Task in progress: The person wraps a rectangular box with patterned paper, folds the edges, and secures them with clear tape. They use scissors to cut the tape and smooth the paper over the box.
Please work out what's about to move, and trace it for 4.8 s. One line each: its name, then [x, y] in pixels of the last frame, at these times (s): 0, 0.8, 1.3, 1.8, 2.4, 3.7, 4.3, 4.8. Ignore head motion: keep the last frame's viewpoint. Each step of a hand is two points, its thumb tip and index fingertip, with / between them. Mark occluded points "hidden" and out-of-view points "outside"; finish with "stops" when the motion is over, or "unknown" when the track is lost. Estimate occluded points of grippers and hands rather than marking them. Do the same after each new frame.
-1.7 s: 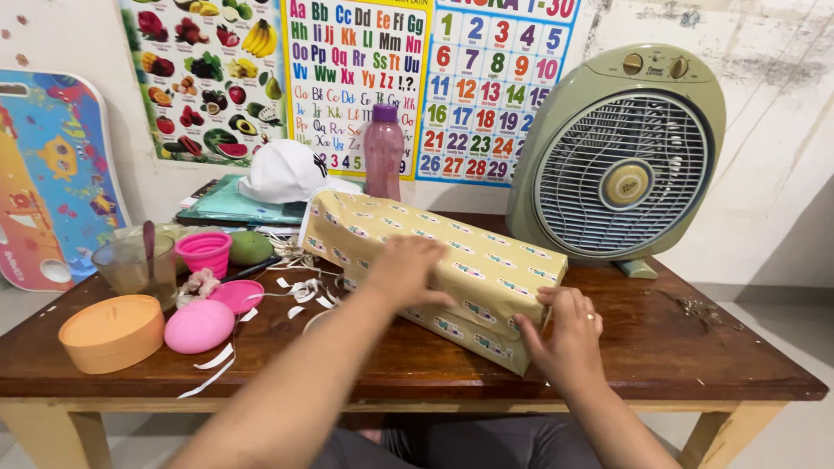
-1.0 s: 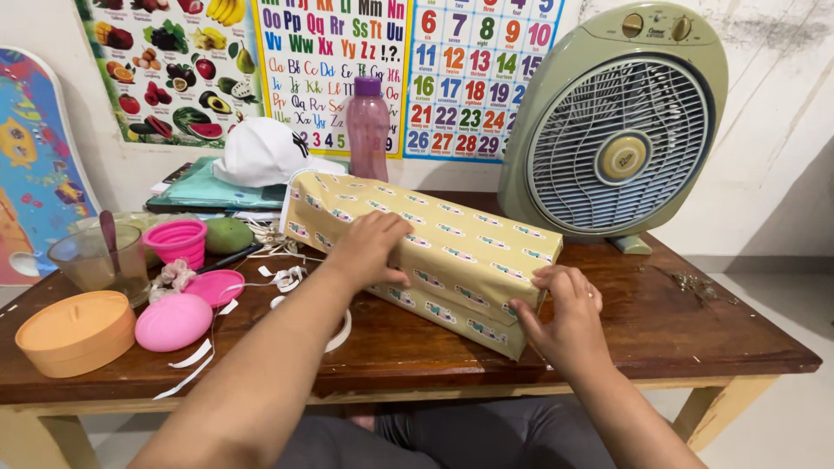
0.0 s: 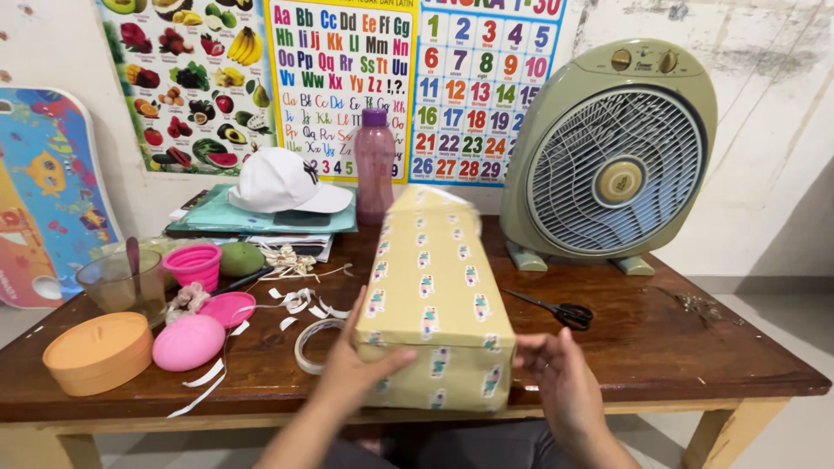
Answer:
box wrapped in yellow patterned paper: [431, 302] [424, 298] [421, 291] [424, 287] stops
left hand: [411, 355]/[365, 291] [375, 339]/[365, 302] [365, 314]/[334, 273] [478, 350]/[482, 346] [483, 346]/[490, 341] [484, 347]/[485, 338] [483, 344]/[490, 335] [480, 349]/[492, 334]
right hand: [567, 331]/[519, 340] [485, 377]/[490, 362] [481, 365]/[478, 358] [486, 361]/[495, 354] [495, 356]/[489, 354] [479, 368]/[482, 349] [487, 366]/[494, 364] [497, 363]/[494, 354]

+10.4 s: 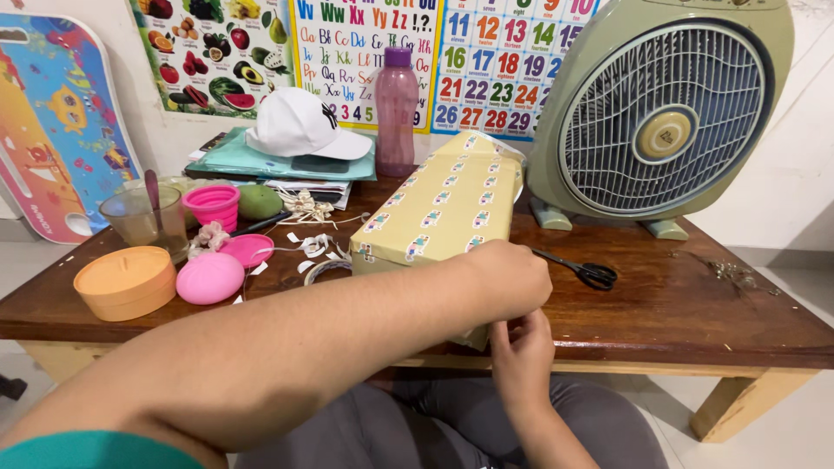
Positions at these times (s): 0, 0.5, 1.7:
left hand: [516, 304]/[513, 302] [517, 307]/[515, 304] [480, 298]/[487, 298]
right hand: [493, 309]/[502, 304] [496, 317]/[506, 305] [480, 341]/[487, 318]

